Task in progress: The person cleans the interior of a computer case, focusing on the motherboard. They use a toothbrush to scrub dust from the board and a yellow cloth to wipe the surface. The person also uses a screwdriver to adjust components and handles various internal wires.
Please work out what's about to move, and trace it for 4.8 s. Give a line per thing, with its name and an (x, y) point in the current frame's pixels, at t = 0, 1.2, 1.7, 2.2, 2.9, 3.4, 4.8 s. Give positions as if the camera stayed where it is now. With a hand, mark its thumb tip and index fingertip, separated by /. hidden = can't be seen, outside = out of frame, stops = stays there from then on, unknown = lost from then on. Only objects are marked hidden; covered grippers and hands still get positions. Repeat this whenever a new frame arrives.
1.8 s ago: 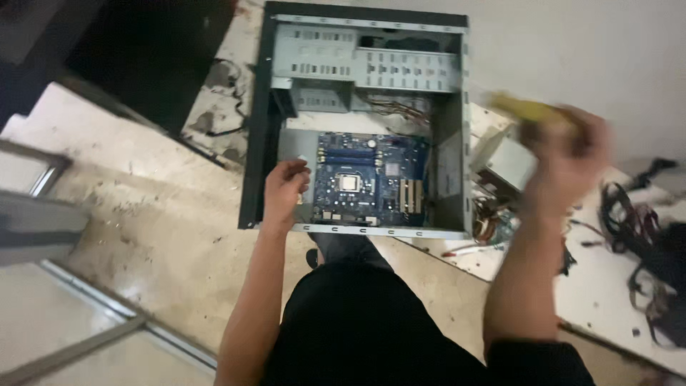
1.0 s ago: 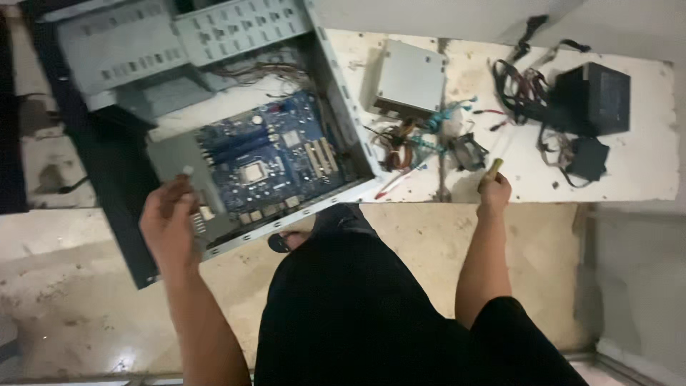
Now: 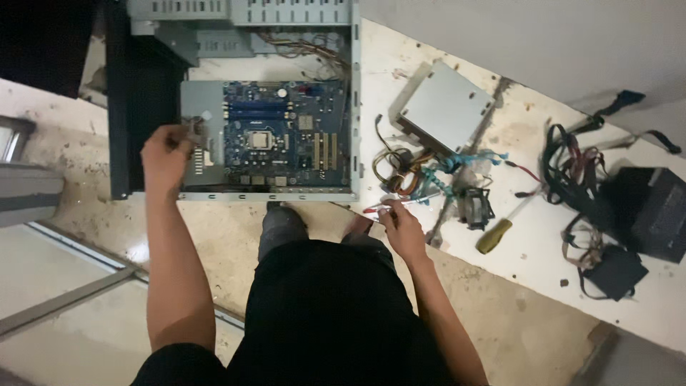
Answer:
red and white toothbrush: (390, 205) (298, 107) (266, 119) (272, 122) (288, 124) (279, 128) (281, 125)
thin cable with white connector: (195, 128) (186, 111) stops
left hand: (185, 139)/(182, 127) (133, 100)/(110, 70) (125, 96)/(106, 67) (126, 92)/(104, 66) (125, 94)/(102, 66) stops
right hand: (383, 212)/(383, 204) (297, 115)/(305, 127) (270, 111)/(281, 112) (281, 120)/(282, 117) (292, 119)/(302, 128) (292, 135)/(287, 118) (291, 130)/(287, 113)

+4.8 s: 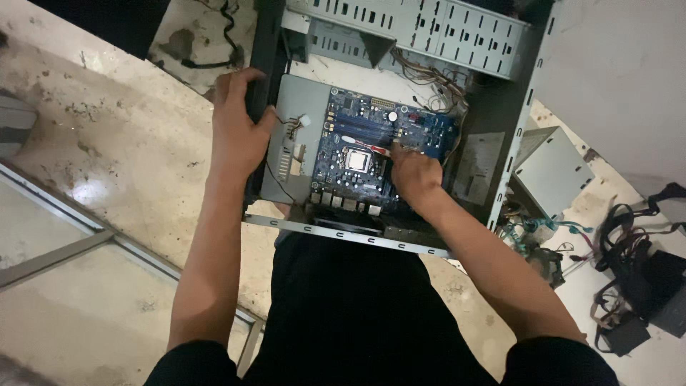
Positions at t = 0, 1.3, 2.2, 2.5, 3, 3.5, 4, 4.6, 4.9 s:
red and white toothbrush: (375, 148) (396, 160) (407, 173) (407, 181) (409, 170) (407, 177) (402, 167) (373, 150) (351, 148)
right hand: (402, 165)/(395, 143) (420, 186)/(418, 170) (433, 200)/(430, 174) (433, 210)/(428, 193) (435, 194)/(434, 188) (431, 208)/(429, 191) (432, 198)/(427, 177) (402, 166)/(401, 153) (379, 156)/(377, 152)

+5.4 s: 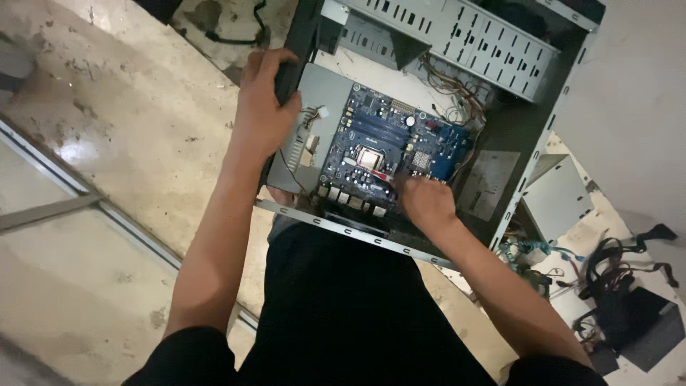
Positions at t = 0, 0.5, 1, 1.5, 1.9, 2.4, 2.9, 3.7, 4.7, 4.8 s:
red and white toothbrush: (375, 174) (376, 181) (387, 177) (368, 174) (371, 175) (377, 184) (361, 184) (348, 170) (388, 194) (397, 204)
right hand: (414, 192)/(412, 201) (404, 195)/(411, 205) (406, 188)/(413, 186) (404, 185)/(405, 185) (403, 186)/(409, 186) (411, 205)/(395, 196) (388, 214)/(382, 200) (381, 201)/(371, 187) (422, 209)/(413, 198) (435, 217)/(422, 208)

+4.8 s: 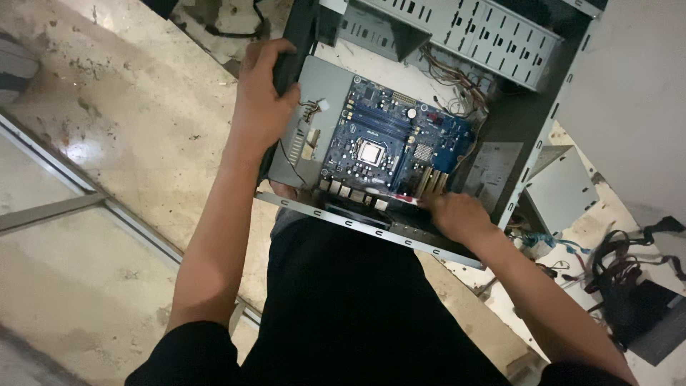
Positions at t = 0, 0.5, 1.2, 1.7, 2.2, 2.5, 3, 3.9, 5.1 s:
red and white toothbrush: (399, 196) (404, 195) (383, 187) (401, 206) (395, 204) (383, 189) (364, 188) (346, 170) (355, 159)
right hand: (438, 209)/(424, 200) (434, 206)/(432, 190) (422, 199)/(408, 189) (441, 221)/(423, 211) (432, 210)/(419, 207) (416, 200)/(419, 204) (405, 195)/(393, 190) (388, 183)/(380, 177) (379, 178)/(383, 173)

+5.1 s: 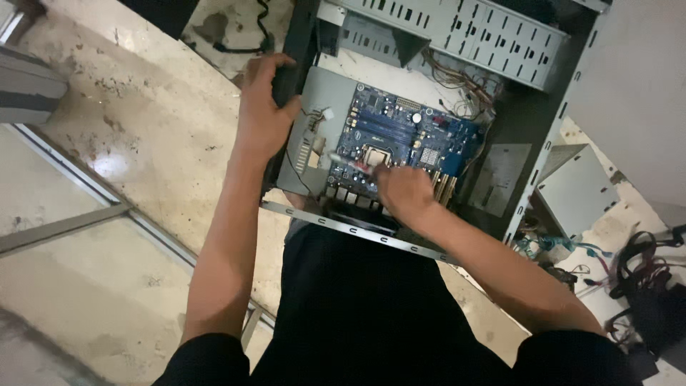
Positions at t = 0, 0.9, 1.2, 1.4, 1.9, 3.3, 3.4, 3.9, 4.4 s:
red and white toothbrush: (360, 166) (372, 146) (391, 149) (415, 159) (426, 170) (430, 196) (454, 172) (439, 131) (435, 127)
right hand: (385, 184)/(389, 179) (403, 163)/(406, 161) (422, 166)/(416, 156) (438, 184)/(443, 190) (448, 193)/(452, 197) (454, 220)/(454, 234) (466, 205)/(464, 217) (442, 164)/(447, 147) (439, 158)/(438, 141)

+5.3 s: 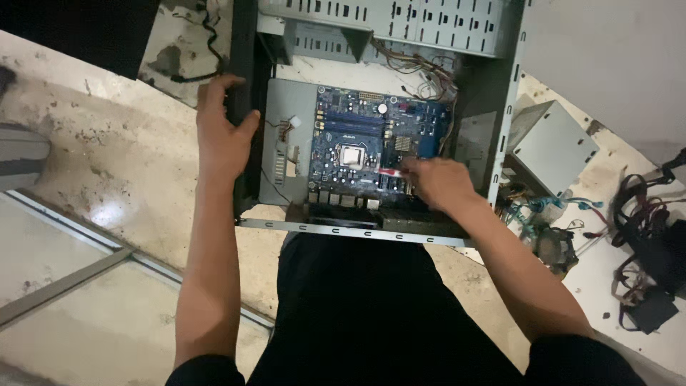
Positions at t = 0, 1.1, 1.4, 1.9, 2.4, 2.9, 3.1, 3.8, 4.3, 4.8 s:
red and white toothbrush: (386, 172) (357, 169) (356, 173) (388, 176) (394, 181) (394, 186) (397, 193) (447, 190) (442, 156) (380, 194)
left hand: (250, 108)/(236, 75) (255, 114)/(239, 83) (253, 114)/(240, 82) (255, 114)/(241, 84) (255, 114)/(241, 83) (259, 113)/(242, 82) (257, 115)/(243, 84) (257, 111)/(242, 76) (327, 161)/(330, 148) (356, 191)/(349, 199)
right hand: (409, 176)/(407, 176) (402, 181)/(382, 167) (395, 178)/(375, 170) (421, 187)/(404, 165) (431, 189)/(416, 176) (421, 183)/(414, 178) (435, 190)/(415, 184) (484, 195)/(471, 190) (423, 202)/(434, 183) (552, 212)/(551, 197)

